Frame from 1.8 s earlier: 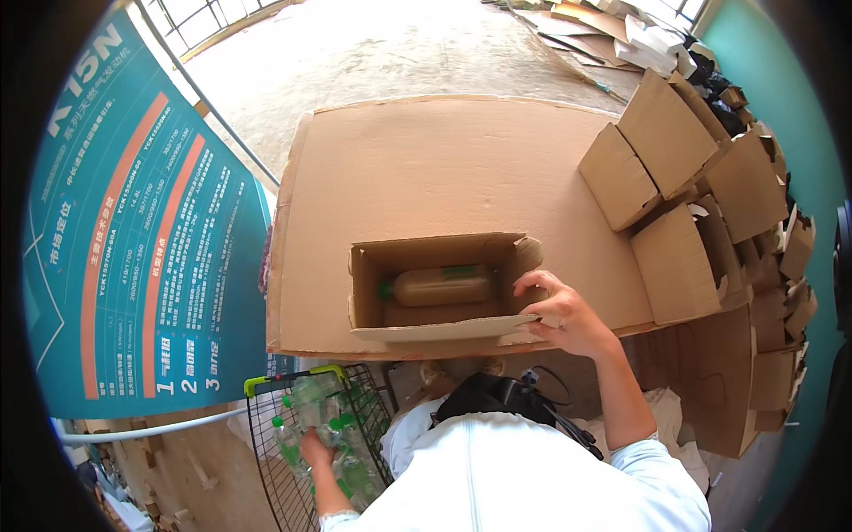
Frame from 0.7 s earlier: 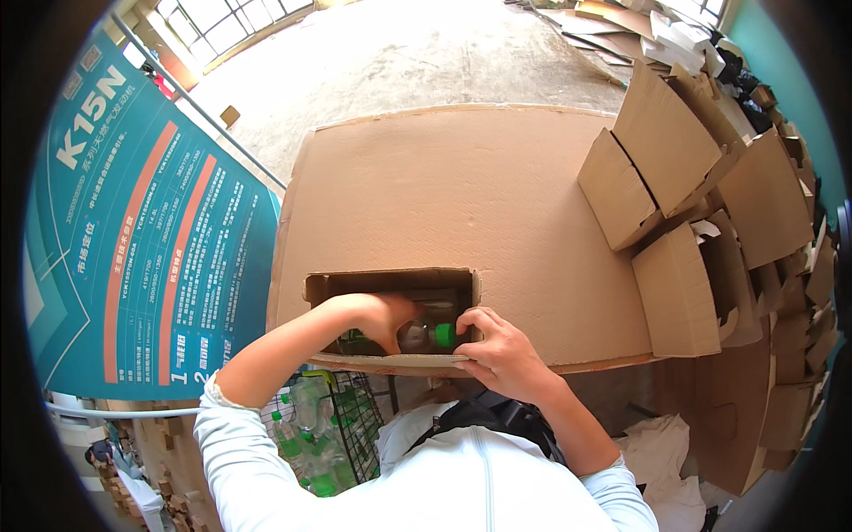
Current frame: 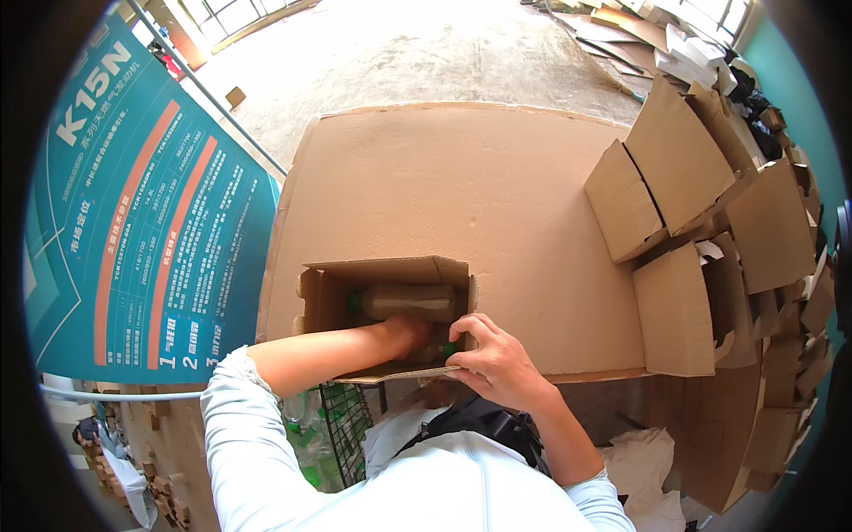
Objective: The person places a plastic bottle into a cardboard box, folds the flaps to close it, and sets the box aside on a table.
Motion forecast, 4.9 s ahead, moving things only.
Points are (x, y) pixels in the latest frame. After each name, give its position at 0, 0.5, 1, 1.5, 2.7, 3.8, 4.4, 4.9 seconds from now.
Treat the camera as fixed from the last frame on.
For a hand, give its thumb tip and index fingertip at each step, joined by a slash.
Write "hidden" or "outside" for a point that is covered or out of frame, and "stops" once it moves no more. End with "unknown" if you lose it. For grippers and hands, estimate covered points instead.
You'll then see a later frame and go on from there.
cardboard box: (386, 317) (395, 317) (392, 314) (382, 306) (391, 316) (417, 311) (346, 171) (325, 115)
clear bottle with green cap: (415, 351) (420, 346) (369, 347) (369, 347) hidden hidden hidden hidden
left hand: (402, 353)/(414, 347) (426, 343)/(423, 342) (393, 345)/(398, 318) (336, 276)/(334, 259) (349, 304)/(355, 276) (369, 353)/(377, 282) (353, 187)/(310, 166) (330, 120)/(294, 112)
right hand: (452, 375)/(455, 368) (461, 370)/(461, 364) (457, 363)/(460, 319) (455, 344)/(472, 287) (432, 329)/(452, 265) (460, 355)/(465, 328) (407, 241)/(410, 199) (502, 319)/(504, 290)

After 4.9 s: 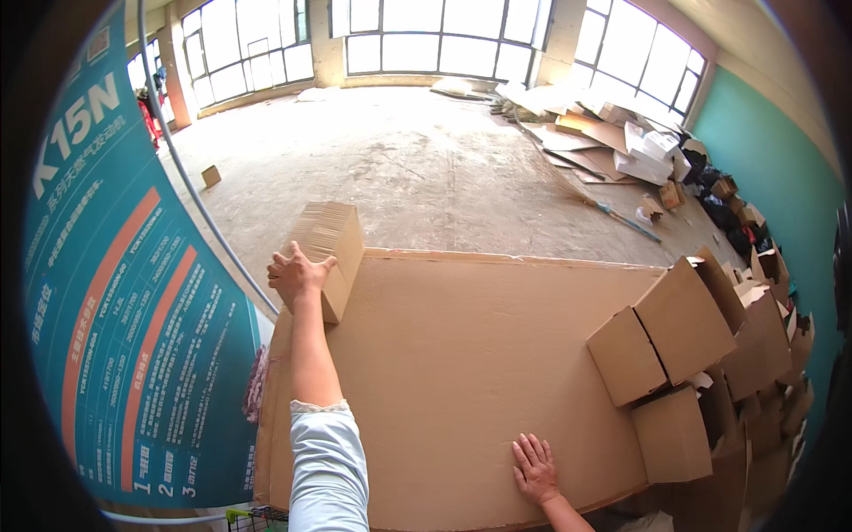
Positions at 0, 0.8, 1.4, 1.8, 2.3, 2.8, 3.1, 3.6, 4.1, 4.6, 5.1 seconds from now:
small cardboard box: (688, 317) (688, 317) (698, 316) (517, 444) (453, 501) (455, 502) (449, 507) (467, 511) (461, 516) stops
clear bottle with green cap: hidden hidden hidden hidden hidden outside outside (457, 516) (427, 509) (430, 502) (456, 523)
left hand: (331, 263)/(290, 244) (455, 495)/(447, 469) (453, 507)/(447, 495) outside outside outside outside (462, 513)/(427, 496) (424, 524)/(407, 480) (403, 507)/(399, 499) outside/(407, 519)
right hand: (513, 469)/(515, 444) (551, 430)/(573, 395) (703, 323)/(711, 320) (561, 468)/(564, 470) (499, 529)/(496, 526) (499, 529)/(492, 526) (496, 530)/(493, 530) outside/(497, 529) outside outside/(487, 530) (485, 529)/(483, 507)

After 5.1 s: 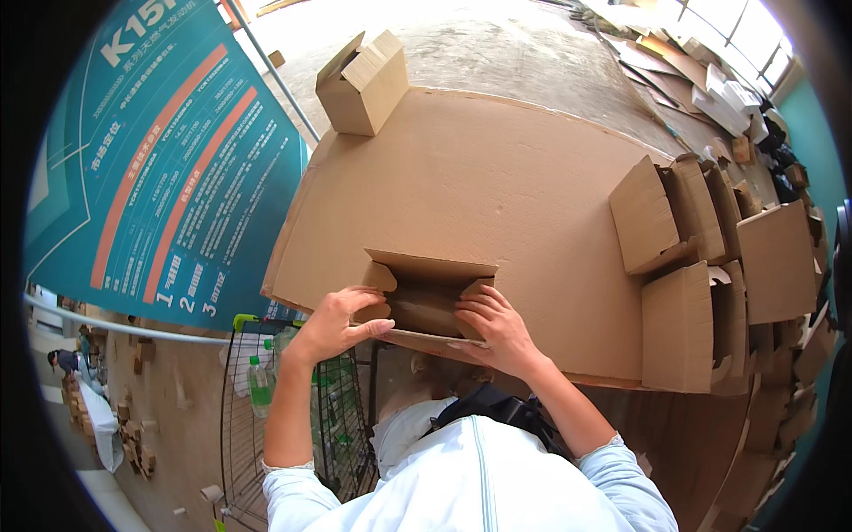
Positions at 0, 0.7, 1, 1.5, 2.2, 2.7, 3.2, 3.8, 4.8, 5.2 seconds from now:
small cardboard box: (429, 301) (424, 302) (427, 304) (428, 242) (419, 89) (417, 82) stops
small cardboard box: (647, 215) (647, 215) (647, 215) (647, 215) (647, 215) (647, 215) (647, 215) (629, 203) (431, 303) (432, 300)
clear bottle with green cap: hidden hidden hidden hidden hidden hidden hidden hidden (283, 410) (232, 305)
left hand: (393, 327)/(380, 298) (395, 310)/(403, 252) (404, 336)/(420, 270) (412, 285)/(418, 228) (424, 102)/(408, 74) (418, 102)/(400, 72) (410, 287)/(400, 256) (247, 359)/(245, 353) (299, 421)/(268, 414) (193, 338)/(186, 274)
right hand: (455, 342)/(459, 313) (462, 321)/(474, 265) (451, 346)/(463, 288) (474, 275)/(481, 228) (500, 312)/(513, 283) (495, 310)/(508, 282) (515, 282)/(534, 253) (616, 222)/(621, 221) (456, 341)/(463, 344) (455, 338)/(455, 336)

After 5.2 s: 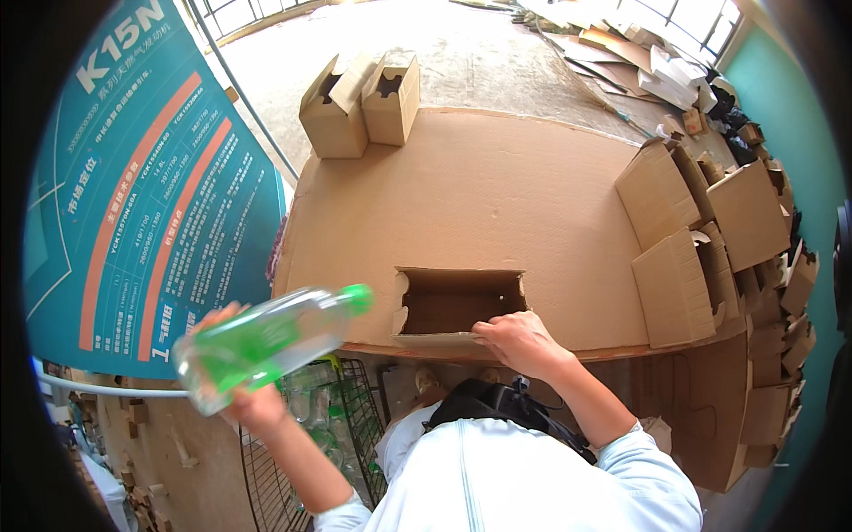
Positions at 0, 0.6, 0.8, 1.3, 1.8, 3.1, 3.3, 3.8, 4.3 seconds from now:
small cardboard box: (461, 306) (440, 315) (435, 315) (428, 309) (423, 308) (311, 185) (309, 177) (312, 173) (304, 173)
clear bottle with green cap: (266, 343) (455, 320) (447, 323) (433, 317) hidden hidden hidden hidden hidden
left hand: (234, 387)/(203, 317) (447, 339)/(454, 306) (446, 325)/(444, 319) (391, 349)/(365, 314) (395, 327)/(388, 276) (319, 203)/(293, 178) (316, 194)/(291, 170) (304, 206)/(286, 175) (349, 252)/(338, 228)
right hand: (487, 338)/(486, 337) (486, 353)/(488, 351) (482, 354)/(484, 350) (482, 347)/(487, 312) (460, 324)/(451, 276) (516, 320)/(519, 290) (521, 323)/(522, 298) (538, 296)/(547, 262) (668, 287)/(675, 290)

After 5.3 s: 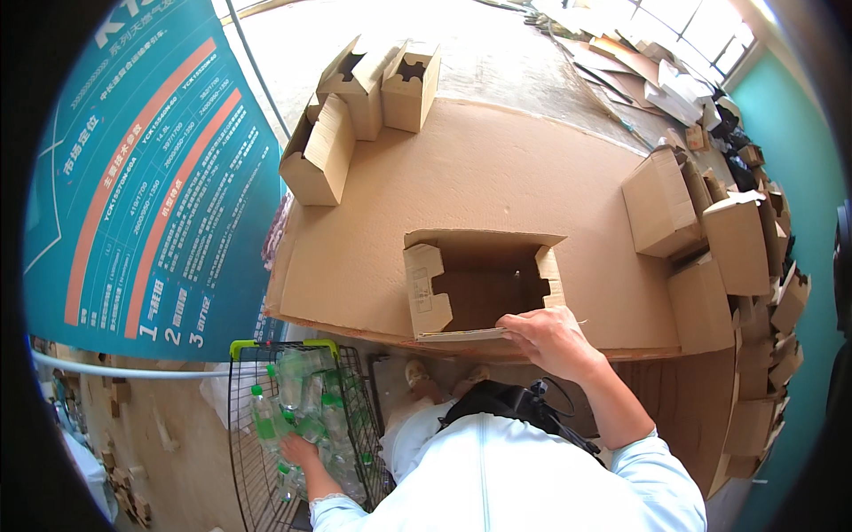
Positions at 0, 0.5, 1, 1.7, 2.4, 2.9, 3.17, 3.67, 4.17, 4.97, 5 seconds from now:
large cardboard box: (483, 285) (478, 285) (481, 285) (463, 289) (465, 285) (466, 285) (470, 285) (476, 280) (456, 290) (454, 277) (453, 280)
clear bottle with green cap: (286, 428) (288, 429) (368, 270) (456, 284) (469, 289) (469, 289) (469, 289) (469, 289) hidden hidden hidden
clear bottle with green cap: hidden hidden hidden hidden hidden (328, 413) (289, 420) (416, 242) (440, 310) (462, 268) (462, 268)
left hand: (306, 445)/(288, 431) (300, 453)/(282, 447) (405, 320)/(368, 212) (447, 303)/(443, 290) (296, 395)/(275, 385) (346, 423)/(317, 418) (288, 410)/(276, 413) (444, 282)/(413, 214) (449, 321)/(449, 308) (412, 313)/(383, 260) (412, 305)/(381, 245)
right hand: (516, 333)/(512, 333) (516, 335)/(513, 334) (508, 331)/(511, 330) (503, 346)/(503, 343) (512, 329)/(511, 330) (521, 336)/(507, 320) (516, 327)/(519, 330) (521, 318)/(514, 280) (506, 329)/(504, 304) (507, 276)/(523, 215) (506, 271)/(524, 207)

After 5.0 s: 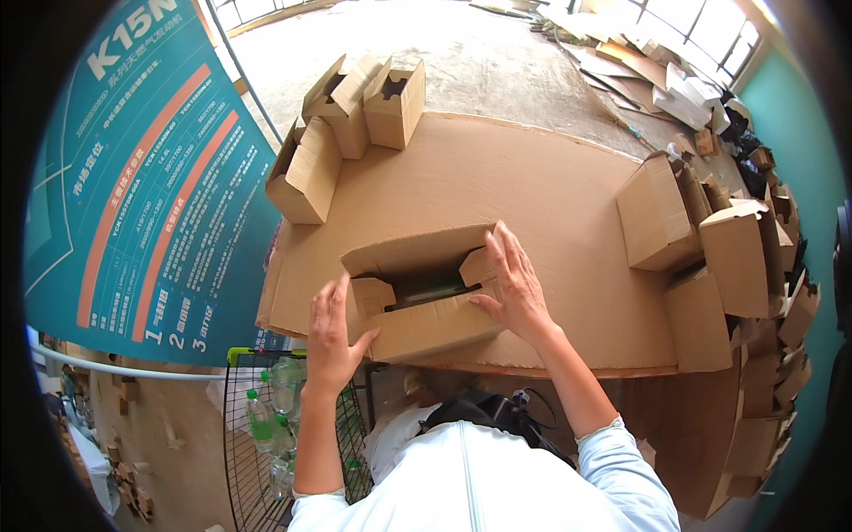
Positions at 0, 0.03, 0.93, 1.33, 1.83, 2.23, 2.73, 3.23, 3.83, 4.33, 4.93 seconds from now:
large cardboard box: (423, 295) (421, 299) (437, 305) (393, 230) (371, 174) (374, 164) (352, 167) (360, 168) (353, 173) stops
cardboard box: (736, 259) (736, 259) (736, 259) (736, 259) (736, 259) (736, 259) (736, 259) (736, 259) (740, 240) (494, 306) (465, 326)
left hand: (377, 330)/(347, 281) (377, 322)/(343, 267) (398, 363)/(410, 285) (398, 291)/(365, 226) (374, 201)/(334, 169) (385, 211)/(344, 175) (365, 204)/(330, 175) (358, 188)/(321, 167) (275, 340)/(264, 334) (335, 465)/(327, 470) (287, 470)/(294, 468)
right hand: (475, 296)/(487, 234) (475, 290)/(488, 227) (499, 333)/(497, 271) (448, 223)/(418, 174) (419, 222)/(400, 171) (387, 193)/(417, 179) (364, 179)/(389, 177) (595, 177)/(620, 154) (727, 271)/(730, 272) (518, 346)/(518, 343) (482, 366)/(486, 365)

